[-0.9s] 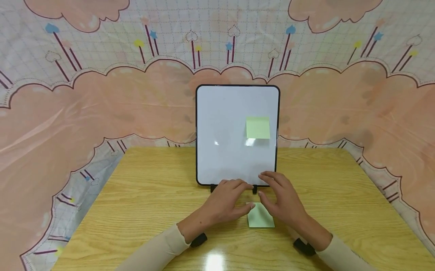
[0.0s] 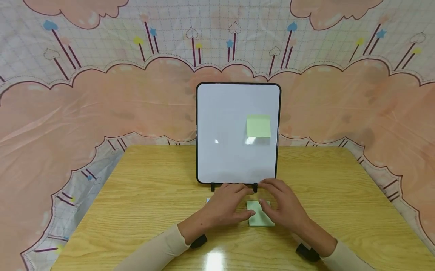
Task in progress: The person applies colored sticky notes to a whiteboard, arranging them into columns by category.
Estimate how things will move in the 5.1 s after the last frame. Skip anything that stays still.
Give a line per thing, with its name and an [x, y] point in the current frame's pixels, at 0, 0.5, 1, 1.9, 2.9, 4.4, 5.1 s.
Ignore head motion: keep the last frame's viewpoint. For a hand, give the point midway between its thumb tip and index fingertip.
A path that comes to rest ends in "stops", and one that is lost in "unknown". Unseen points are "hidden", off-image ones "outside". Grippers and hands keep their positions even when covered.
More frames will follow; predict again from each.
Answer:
left hand: [250, 202] [250, 207] [251, 210] [250, 215] [253, 218] [254, 210] [263, 226]
right hand: [254, 193] [253, 198] [252, 205] [252, 216] [253, 218] [253, 211] [252, 213]

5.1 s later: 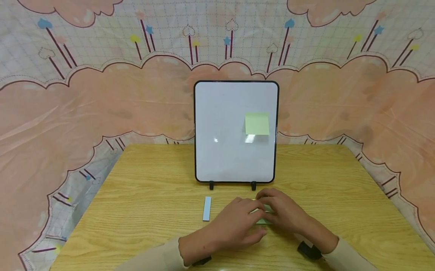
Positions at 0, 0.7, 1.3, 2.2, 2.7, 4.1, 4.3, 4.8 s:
light green square sticky note: [262, 208] [258, 204] [259, 204] [258, 202] [258, 201] [258, 197] stops
left hand: [262, 225] [261, 237] [256, 231] stops
right hand: [252, 212] [253, 210] [253, 209] [253, 207] [253, 205] [254, 200] stops

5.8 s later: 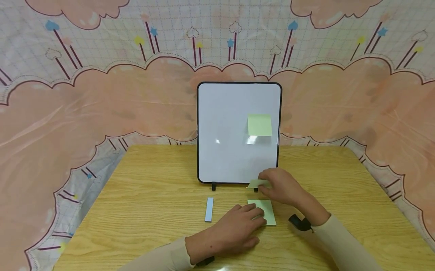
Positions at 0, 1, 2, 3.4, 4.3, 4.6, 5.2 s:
light green square sticky note: [260, 184] [259, 175] [260, 166] [259, 155] stops
right hand: [255, 188] [256, 177] [257, 168] [256, 156] stops

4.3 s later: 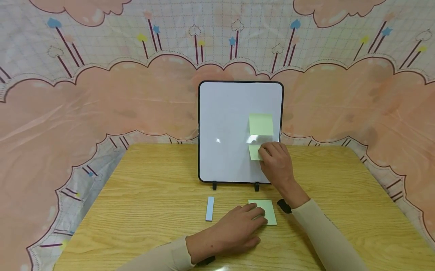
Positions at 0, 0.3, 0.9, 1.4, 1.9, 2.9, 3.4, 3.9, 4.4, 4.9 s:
right hand: [258, 153] [257, 154] [257, 154] [255, 157] [254, 158] [255, 164] [254, 165] [254, 164] [260, 167] [264, 170]

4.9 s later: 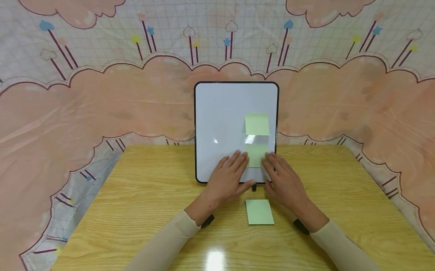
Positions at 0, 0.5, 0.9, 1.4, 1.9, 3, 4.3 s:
left hand: [246, 170] [239, 175] [235, 180] [231, 184] [229, 184] [216, 192] [204, 197]
right hand: [260, 170] [262, 173] [262, 177] [257, 180] [250, 183] [237, 190] [215, 195]

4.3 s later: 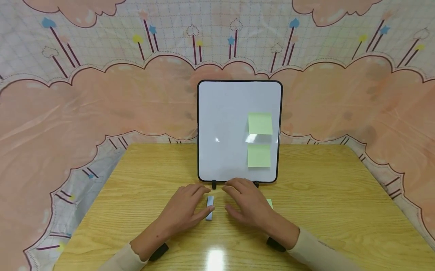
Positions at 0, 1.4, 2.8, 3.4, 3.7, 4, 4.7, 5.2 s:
left hand: [208, 199] [204, 209] [204, 208] stops
right hand: [219, 196] [206, 210] [204, 213] [203, 206] [205, 208] [206, 209] [205, 210] [206, 213]

